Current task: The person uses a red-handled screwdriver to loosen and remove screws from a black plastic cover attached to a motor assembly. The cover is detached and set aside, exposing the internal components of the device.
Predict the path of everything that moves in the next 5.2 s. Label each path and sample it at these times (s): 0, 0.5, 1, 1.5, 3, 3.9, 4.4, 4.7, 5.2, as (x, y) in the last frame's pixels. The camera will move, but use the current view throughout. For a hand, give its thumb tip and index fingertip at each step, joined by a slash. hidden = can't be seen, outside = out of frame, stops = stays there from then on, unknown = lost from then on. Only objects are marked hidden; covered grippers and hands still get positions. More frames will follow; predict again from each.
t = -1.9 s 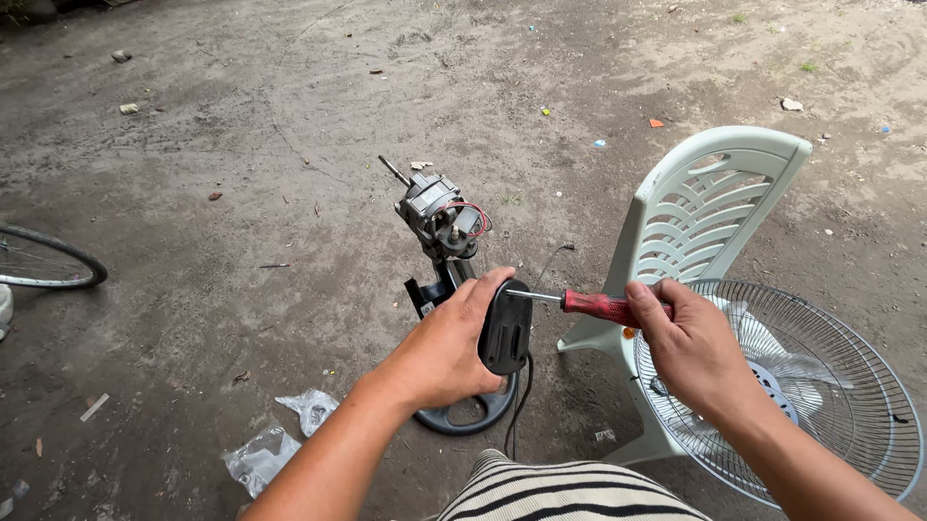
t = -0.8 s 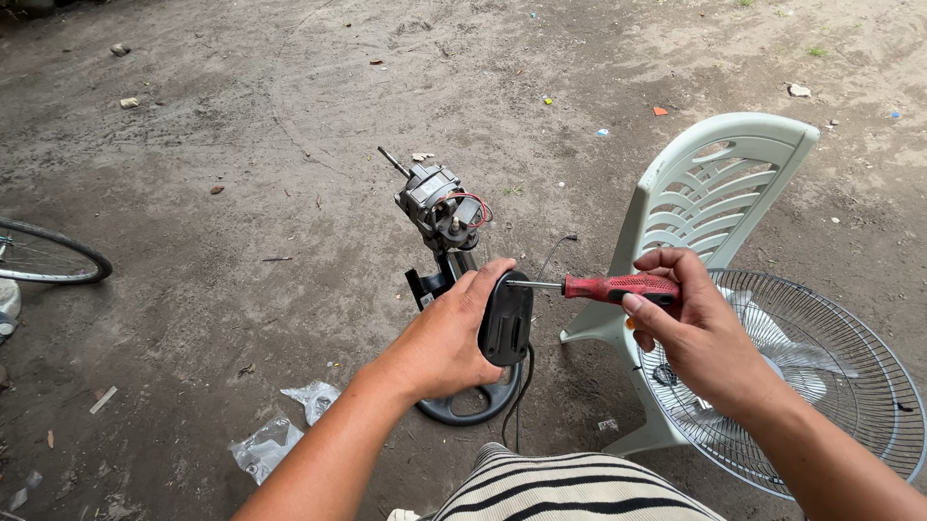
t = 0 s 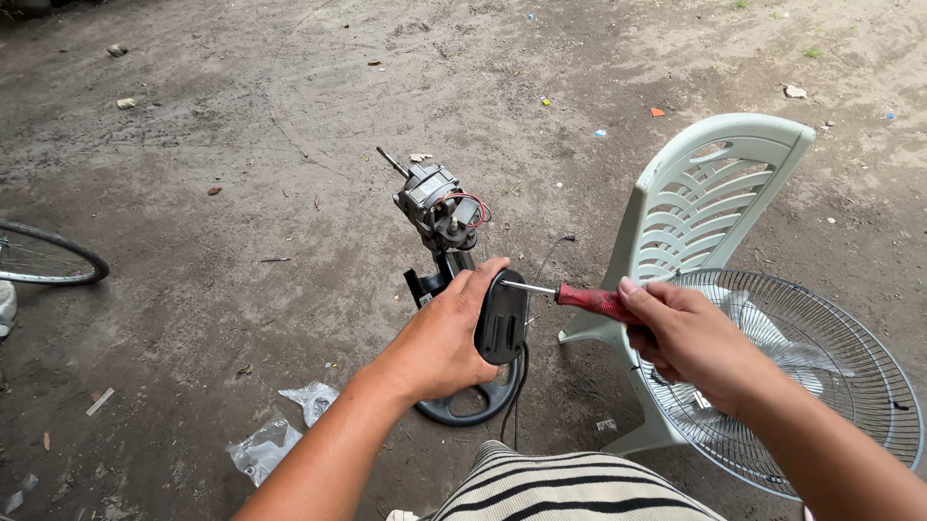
right hand: (619, 292)/(613, 325) (634, 301)/(639, 288) (637, 301)/(625, 312) (639, 294)/(633, 312) (624, 317)/(638, 315) (630, 302)/(622, 319) (614, 314)/(618, 302) (626, 309)/(627, 305) (623, 286)/(608, 317)

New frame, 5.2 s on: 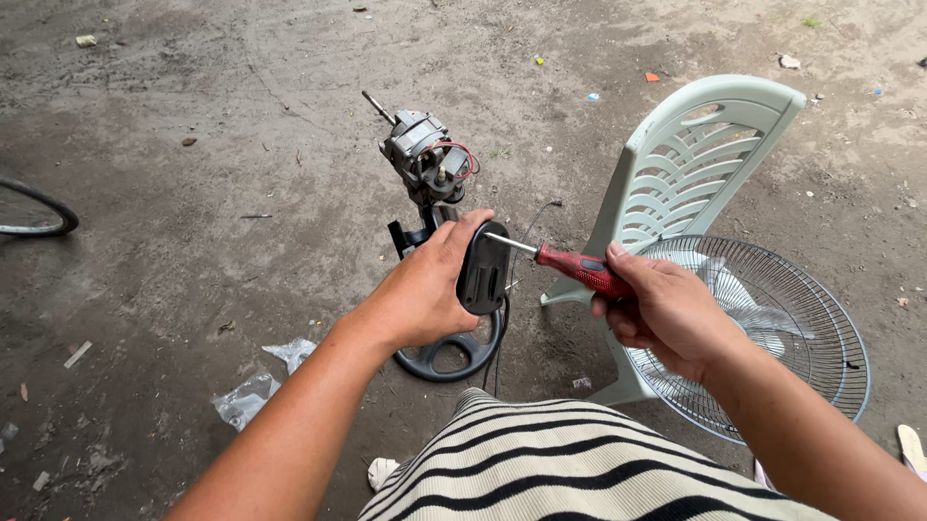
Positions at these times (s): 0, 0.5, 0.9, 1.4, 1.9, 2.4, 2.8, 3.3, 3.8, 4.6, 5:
red-handled screwdriver: (565, 262) (569, 259) (569, 260) (566, 266) (561, 258) (564, 256) (560, 257) (560, 260) (565, 270) (539, 280) (545, 278)
black oval plastic cover plate: (485, 268) (482, 276) (484, 279) (481, 285) (482, 279) (483, 277) (481, 278) (482, 281) (473, 290) (480, 352) (453, 344)
left hand: (481, 316)/(490, 210) (482, 321)/(493, 211) (486, 319)/(496, 211) (483, 324)/(492, 213) (486, 319)/(485, 204) (486, 316)/(487, 203) (487, 314)/(486, 203) (487, 319)/(486, 204) (492, 323)/(481, 206) (469, 342)/(499, 326) (453, 334)/(458, 335)
right hand: (604, 250)/(587, 281) (599, 268)/(607, 251) (603, 267)/(603, 276) (598, 250)/(583, 279) (587, 264)/(589, 281) (602, 280)/(610, 259) (594, 264)/(591, 273) (589, 281)/(599, 260) (599, 267)/(585, 293) (562, 292)/(557, 307) (556, 304)/(549, 308)

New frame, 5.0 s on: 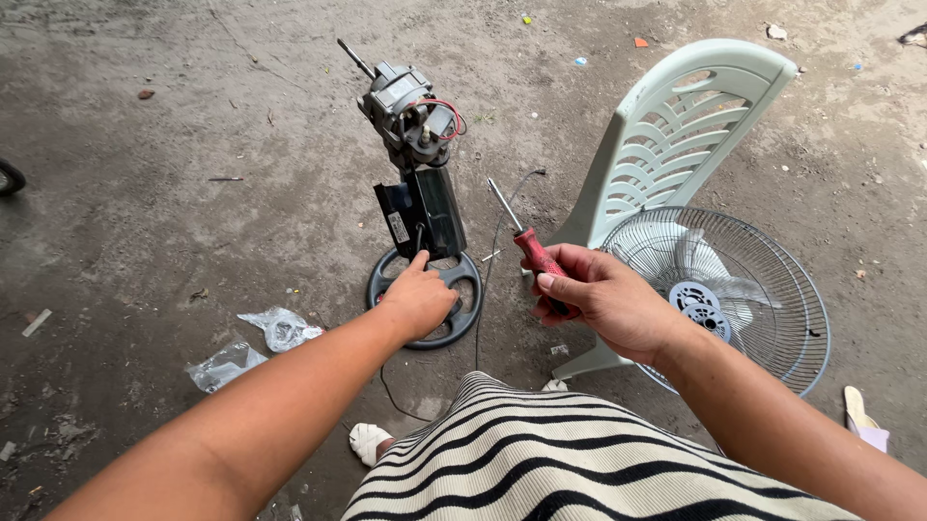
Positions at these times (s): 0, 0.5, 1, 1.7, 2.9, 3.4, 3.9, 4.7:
red-handled screwdriver: (530, 247) (498, 236) (505, 230) (543, 229) (530, 217) (552, 217) (544, 200) (538, 163)
black oval plastic cover plate: (439, 314) (406, 305) stops
black cylindrical motor housing: (433, 211) (424, 211) (427, 212) (449, 221) (461, 190) (462, 191) (455, 179) (441, 142)
left hand: (433, 306)/(438, 307) (428, 216)/(355, 187) (436, 211)/(385, 216) (428, 212)/(443, 230) (445, 176)/(439, 180) (442, 230)/(437, 223) (441, 223)/(455, 233) (434, 200)/(443, 198)
right hand: (540, 274)/(533, 279) (500, 265)/(496, 270) (504, 255)/(501, 258) (510, 250)/(532, 256) (475, 250)/(505, 219) (505, 224)/(517, 231) (484, 222)/(517, 197) (486, 178)/(510, 159)

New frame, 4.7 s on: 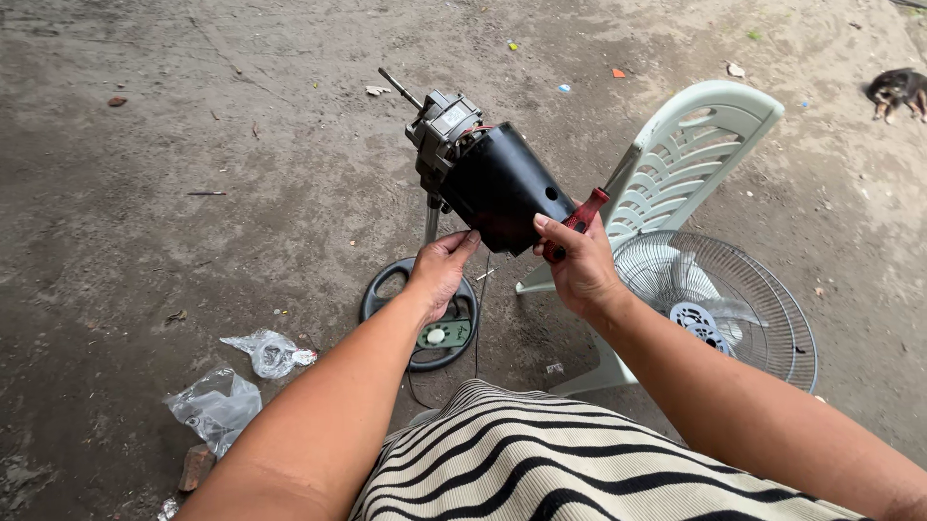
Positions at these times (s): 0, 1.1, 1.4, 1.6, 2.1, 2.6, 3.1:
red-handled screwdriver: (591, 207) (550, 256) (551, 261) (558, 271) (589, 263) (591, 225) (595, 198)
black cylindrical motor housing: (505, 188) (508, 219) (520, 225) (528, 237) (525, 231) (524, 204) (519, 180)
left hand: (478, 236)/(483, 233) (486, 254)/(466, 215) (485, 259)/(471, 216) (486, 267)/(480, 220) (490, 263)/(486, 251) (494, 242)/(503, 238) (497, 226)/(508, 225)
right hand: (541, 220)/(560, 200) (518, 281)/(529, 257) (523, 284)/(529, 261) (533, 292)/(542, 270) (547, 289)/(570, 262) (553, 251)/(580, 217) (549, 226)/(574, 185)

